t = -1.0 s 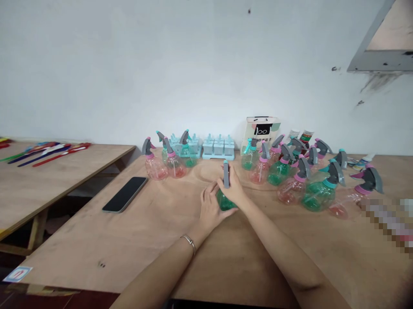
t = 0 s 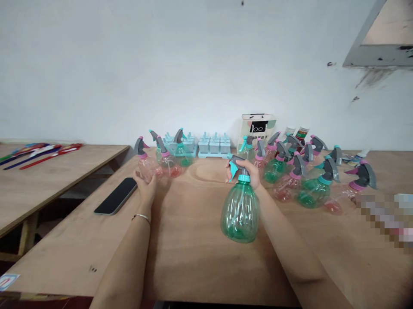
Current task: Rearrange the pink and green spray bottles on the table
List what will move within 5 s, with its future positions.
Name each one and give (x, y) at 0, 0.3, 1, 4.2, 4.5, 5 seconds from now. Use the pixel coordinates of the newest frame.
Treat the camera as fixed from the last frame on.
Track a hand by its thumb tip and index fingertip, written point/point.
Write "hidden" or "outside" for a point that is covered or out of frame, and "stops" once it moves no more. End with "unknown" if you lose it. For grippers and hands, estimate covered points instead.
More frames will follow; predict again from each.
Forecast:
green spray bottle with teal trigger: (241, 206) (243, 210) (238, 208) (262, 186) (261, 183) (261, 183)
pink spray bottle with pink trigger: (146, 164) (146, 165) (147, 165) hidden (185, 186) (215, 196)
right hand: (236, 160)/(224, 162) (233, 162)/(220, 168) (231, 163)/(220, 169) (254, 192)/(270, 180) (256, 201)/(275, 187) (204, 184)/(209, 166)

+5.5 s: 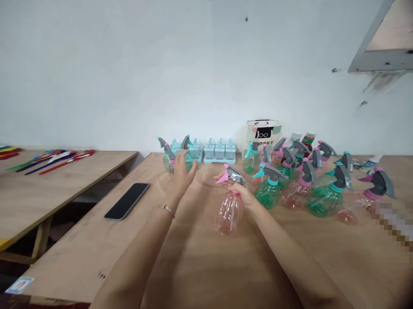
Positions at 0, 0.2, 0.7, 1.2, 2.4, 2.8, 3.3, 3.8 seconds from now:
pink spray bottle with pink trigger: (229, 208) (231, 211) (232, 216) (232, 212) (233, 205) (233, 202) (254, 214) (234, 176)
green spray bottle with teal trigger: (190, 156) (190, 156) (195, 160) (197, 209) (190, 208) stops
left hand: (194, 160)/(190, 151) (194, 142)/(186, 129) (195, 152)/(198, 148) (205, 176)/(205, 170) (192, 186)/(192, 177) (189, 184)/(190, 177) (192, 187)/(193, 180) (193, 186)/(193, 179)
right hand: (226, 184)/(216, 178) (228, 184)/(213, 180) (226, 186)/(219, 183) (232, 182)/(229, 182) (233, 182)/(229, 182) (229, 186)/(225, 179) (251, 208)/(250, 203) (224, 182)/(237, 168)

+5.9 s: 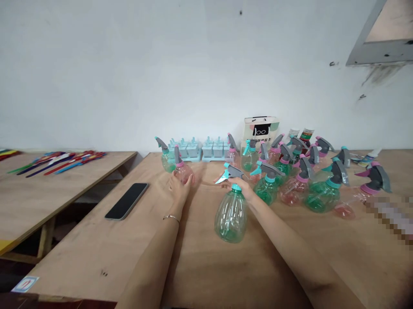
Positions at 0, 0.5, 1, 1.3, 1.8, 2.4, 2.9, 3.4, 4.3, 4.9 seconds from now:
pink spray bottle with pink trigger: (182, 171) (193, 180) (195, 180) (196, 180) (197, 180) (198, 180) (198, 180) (213, 182) (218, 200) (222, 202)
green spray bottle with teal trigger: (231, 211) (230, 214) (208, 207) (206, 207) (205, 199) (227, 175) (230, 170) stops
green spray bottle with teal trigger: (168, 158) (168, 158) (168, 158) (168, 158) (168, 158) (168, 158) (168, 158) (168, 158) (168, 158) (179, 169)
left hand: (192, 175)/(176, 169) (202, 187)/(190, 176) unknown
right hand: (227, 179)/(222, 179) (229, 179)/(222, 181) (227, 177)/(224, 181) (229, 174)/(228, 180) (229, 171)/(228, 171) (226, 181)/(241, 166) (234, 187)/(246, 173) (205, 187)/(217, 169) (210, 194)/(205, 178) (211, 187)/(208, 178)

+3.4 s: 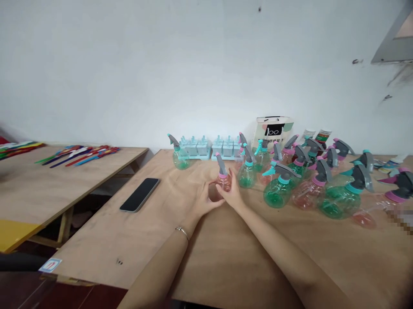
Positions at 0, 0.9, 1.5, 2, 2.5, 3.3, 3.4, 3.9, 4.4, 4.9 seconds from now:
pink spray bottle with pink trigger: (223, 181) (230, 199) (234, 202) (237, 204) (239, 205) (238, 207) (240, 210) (234, 208) (253, 199) (258, 191)
green spray bottle with teal trigger: (180, 155) (180, 155) (191, 168) (207, 192) (205, 190) (205, 191) stops
left hand: (224, 201)/(216, 182) (183, 161)/(168, 158) (197, 167)/(187, 162) (214, 198)/(200, 183) (213, 198)/(200, 183) (214, 198)/(200, 183) stops
right hand: (216, 185)/(227, 168) (221, 193)/(216, 176) (224, 186)/(220, 177) (233, 181)/(226, 174) (238, 175)/(234, 177) (234, 174)/(228, 178) (234, 172)/(230, 178) (231, 171)/(230, 182) (244, 179)/(247, 173) (247, 196)/(264, 180)

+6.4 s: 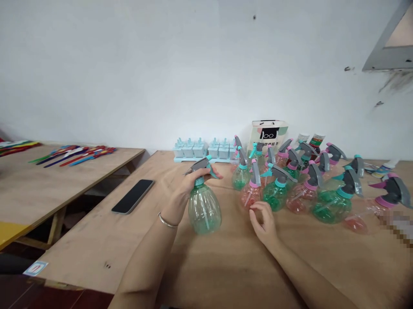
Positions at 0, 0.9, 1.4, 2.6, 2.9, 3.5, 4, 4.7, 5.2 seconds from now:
pink spray bottle with pink trigger: (251, 194) (252, 194) (249, 197) (242, 202) (241, 204) (240, 204) (223, 203) (219, 220) (218, 234)
green spray bottle with teal trigger: (241, 175) (241, 175) (241, 175) (241, 175) (241, 175) (241, 175) (241, 175) (243, 178) (253, 208)
green spray bottle with teal trigger: (204, 204) (206, 209) (212, 217) (173, 164) (172, 157) stops
left hand: (210, 169)/(212, 175) (216, 170)/(221, 176) (227, 179)/(230, 184) (181, 164)/(167, 161) (180, 159)/(166, 157) (242, 202)/(225, 173) (228, 188)/(224, 175) (218, 187)/(226, 186) (226, 198)/(228, 200)
right hand: (251, 210)/(250, 208) (243, 202)/(259, 188) (242, 206)/(256, 190) (237, 213)/(247, 194) (236, 214)/(246, 194) (232, 217)/(243, 194) (242, 204)/(245, 190) (235, 187)/(250, 175) (245, 217)/(258, 197)

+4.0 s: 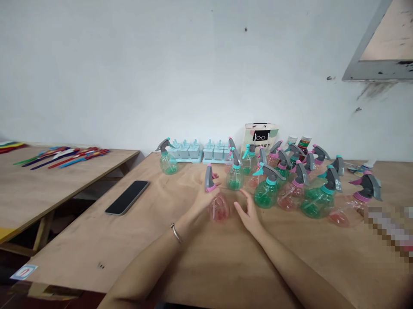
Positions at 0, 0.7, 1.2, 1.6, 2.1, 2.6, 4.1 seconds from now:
pink spray bottle with pink trigger: (217, 202) (212, 217) (211, 229) (216, 225) (214, 224) (212, 224) (154, 180)
green spray bottle with teal trigger: (235, 175) (236, 177) (244, 204) stops
left hand: (222, 187)/(218, 175) (212, 186)/(220, 185) (220, 195)/(222, 197) (221, 190)/(223, 195) (219, 188)/(218, 196) (219, 189)/(217, 198) (161, 175)/(148, 174)
right hand: (236, 203)/(239, 189) (229, 187)/(244, 176) (239, 215)/(251, 196) stops

